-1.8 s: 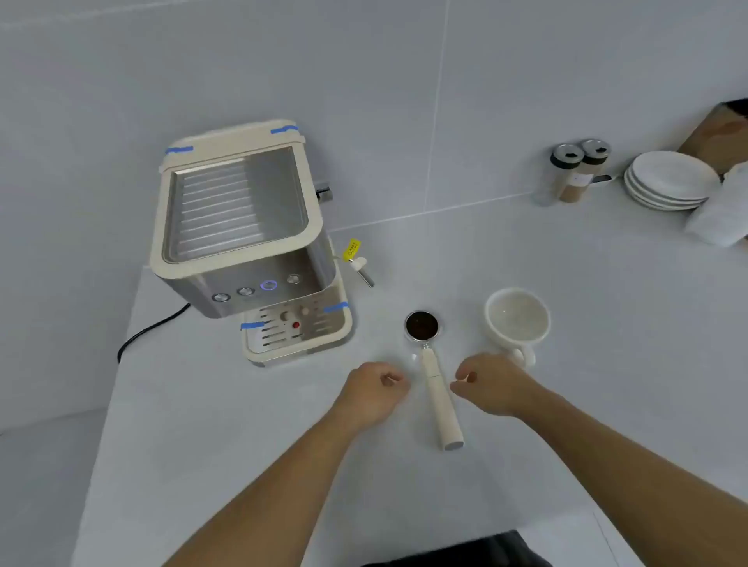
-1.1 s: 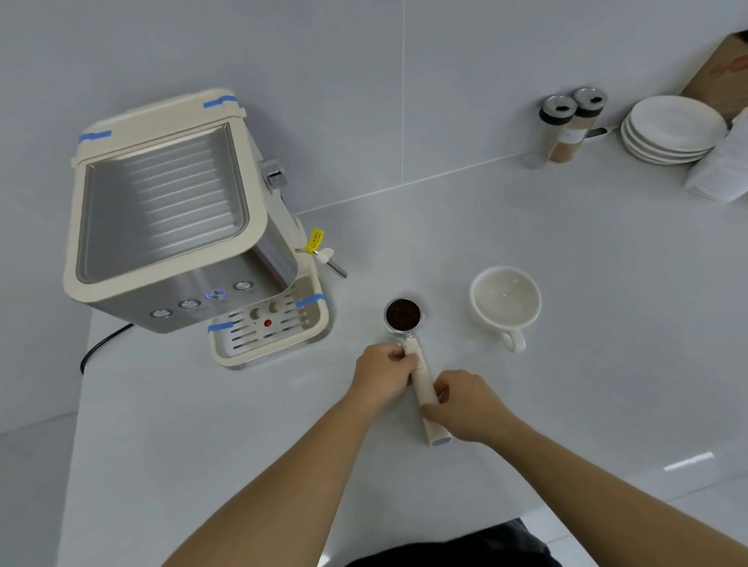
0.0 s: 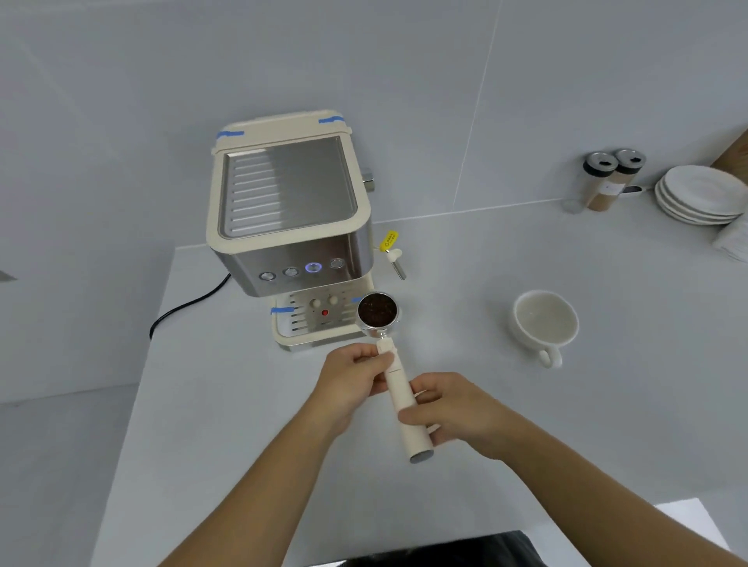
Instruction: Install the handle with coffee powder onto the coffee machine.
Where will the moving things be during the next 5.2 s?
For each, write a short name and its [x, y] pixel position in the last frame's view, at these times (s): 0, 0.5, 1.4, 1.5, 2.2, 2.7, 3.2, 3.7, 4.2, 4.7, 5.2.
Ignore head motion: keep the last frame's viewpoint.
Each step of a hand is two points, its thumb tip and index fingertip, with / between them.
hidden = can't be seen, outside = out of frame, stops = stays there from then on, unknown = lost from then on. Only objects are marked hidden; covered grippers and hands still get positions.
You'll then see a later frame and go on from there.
cream-handled portafilter: [396, 376] [364, 388] [334, 340] [331, 334] [308, 318] [281, 322] [262, 319] [246, 312] [292, 323] [303, 322] [318, 321]
left hand: [390, 357]/[393, 360] [351, 367]/[357, 365] [307, 197]/[300, 177] [307, 197]/[301, 165] [307, 196]/[298, 160] [305, 200]/[298, 162] [302, 204]/[301, 163] [304, 203]/[302, 163] [305, 204]/[304, 164] [324, 198]/[309, 163] [325, 198]/[313, 163]
right hand: [402, 419]/[398, 404] [368, 430]/[357, 409] [328, 371]/[324, 349] [327, 365]/[320, 344] [295, 343]/[293, 325] [257, 338]/[270, 317] [236, 331]/[255, 311] [219, 315]/[244, 295] [271, 349]/[272, 316] [287, 326]/[278, 323] [303, 330]/[296, 326]

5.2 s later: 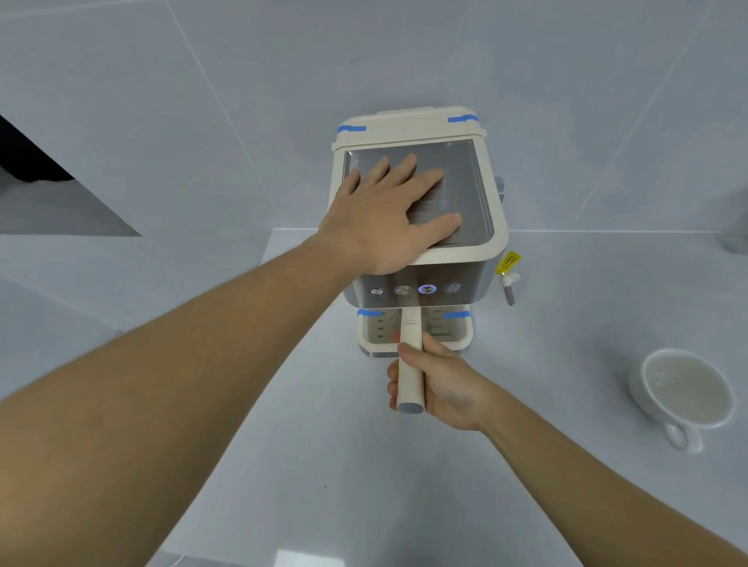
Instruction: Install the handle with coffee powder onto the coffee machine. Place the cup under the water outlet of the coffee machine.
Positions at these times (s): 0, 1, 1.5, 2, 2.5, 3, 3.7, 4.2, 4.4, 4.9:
white ceramic cup: [683, 392] [683, 392] [683, 392] [683, 392] [688, 388] [592, 371] [463, 342] [449, 331] [448, 329] [446, 325]
left hand: [452, 215]/[439, 171] [474, 226]/[462, 232] [608, 355]/[631, 361] [653, 396]/[661, 397] [682, 403]/[685, 387] [591, 397]/[574, 373] [466, 369]/[453, 357] [461, 362]/[440, 343] [463, 366]/[441, 348] [476, 359]/[448, 339]
right hand: [395, 348]/[388, 342] [513, 351]/[493, 346] outside/[746, 355] outside/[741, 392] [732, 398]/[723, 385] [634, 373]/[617, 354] [496, 351]/[482, 325] [476, 340]/[475, 323] [471, 344]/[464, 321] [475, 348]/[457, 325]

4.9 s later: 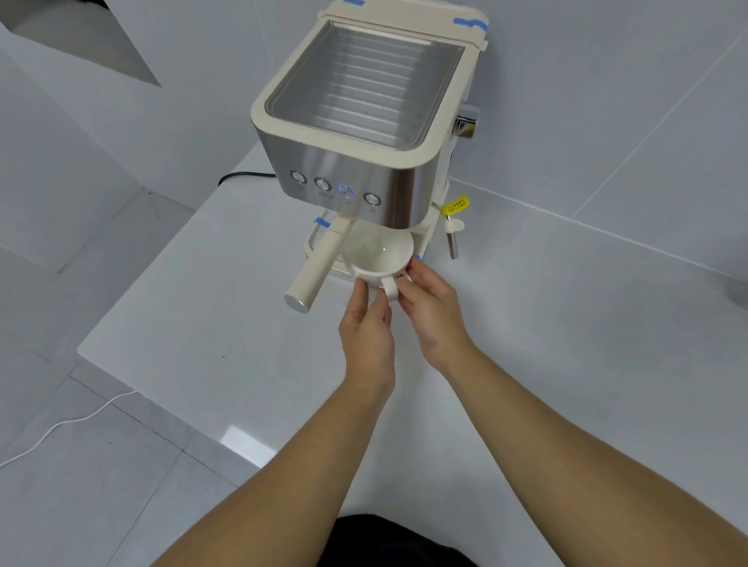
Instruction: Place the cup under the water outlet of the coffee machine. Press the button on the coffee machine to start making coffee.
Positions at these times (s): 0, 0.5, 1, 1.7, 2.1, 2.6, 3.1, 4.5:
left hand: [391, 291]/[377, 266] [388, 286]/[378, 260] [387, 274]/[372, 249] [387, 296]/[378, 269] [371, 313]/[373, 292] [297, 206]/[320, 179] [320, 186]/[342, 107] [320, 188]/[356, 94]
right hand: [396, 282]/[388, 254] [395, 273]/[389, 244] [387, 262]/[382, 236] [389, 274]/[382, 259] [413, 277]/[408, 270] [422, 176]/[414, 149] [388, 183]/[395, 155] [385, 171]/[397, 124]

